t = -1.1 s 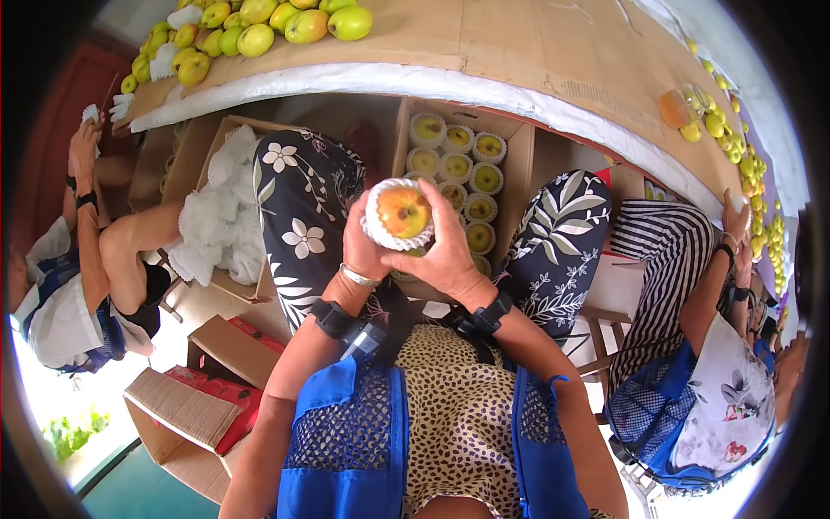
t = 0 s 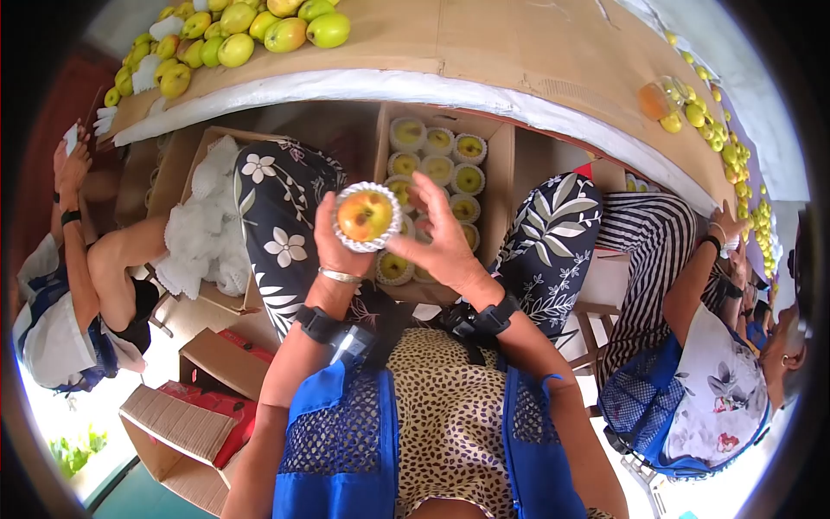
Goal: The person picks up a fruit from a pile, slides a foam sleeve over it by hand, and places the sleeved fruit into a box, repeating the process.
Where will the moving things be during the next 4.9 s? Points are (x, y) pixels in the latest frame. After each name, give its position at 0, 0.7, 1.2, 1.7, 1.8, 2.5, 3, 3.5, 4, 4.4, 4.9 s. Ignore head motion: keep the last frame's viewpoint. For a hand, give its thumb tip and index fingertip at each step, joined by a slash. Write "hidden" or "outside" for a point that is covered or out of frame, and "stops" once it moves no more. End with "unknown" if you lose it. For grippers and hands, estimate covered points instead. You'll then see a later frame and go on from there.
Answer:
yellow-orange fruit in white foam sleeve: (366, 217) (379, 226) (399, 209) (394, 212) (388, 203) (439, 153) (473, 147) stops
left hand: (326, 194)/(365, 187) (344, 195)/(378, 199) (362, 192)/(383, 190) (377, 210)/(385, 195) (370, 204)/(375, 190) (368, 201)/(361, 191) (376, 193)/(374, 183) (385, 199)/(384, 185) (387, 206)/(391, 194) (390, 207)/(395, 196) (387, 213)/(390, 197)
right hand: (391, 240)/(412, 186) (398, 223)/(387, 220) (412, 208)/(405, 202) (410, 203)/(410, 195) (410, 206)/(411, 202) (443, 154)/(442, 158) (479, 144)/(477, 153) (487, 141)/(482, 149) (482, 148)/(479, 155) (466, 162)/(479, 156) (461, 182)/(471, 163)

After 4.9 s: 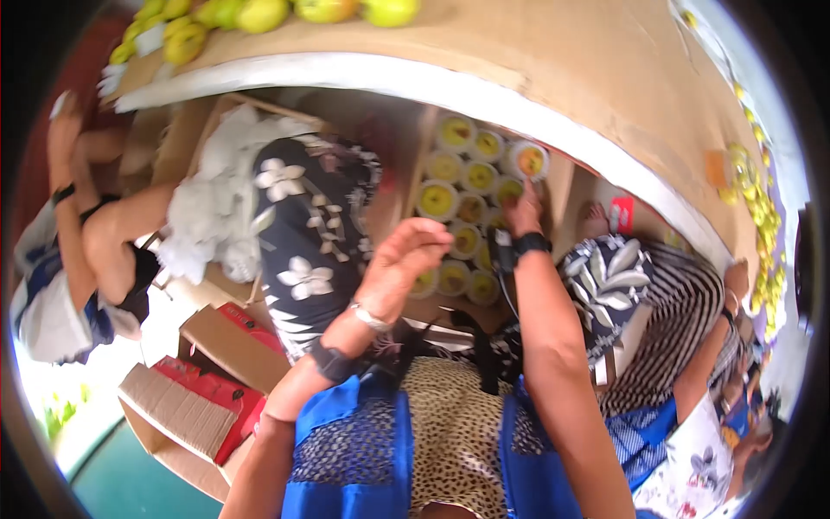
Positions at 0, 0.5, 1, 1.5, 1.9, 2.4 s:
white foam net sleeve: hidden hidden hidden (254, 165) (331, 288) (440, 275)
left hand: (435, 250)/(441, 229) (195, 244)/(194, 227) (278, 190)/(282, 157) (253, 183)/(247, 178) (304, 304)/(305, 262) (434, 330)/(429, 263)
right hand: (507, 196)/(522, 177) (466, 209)/(454, 192) (457, 258)/(448, 246) (457, 255)/(446, 242) (398, 320)/(407, 248) (459, 273)/(463, 263)

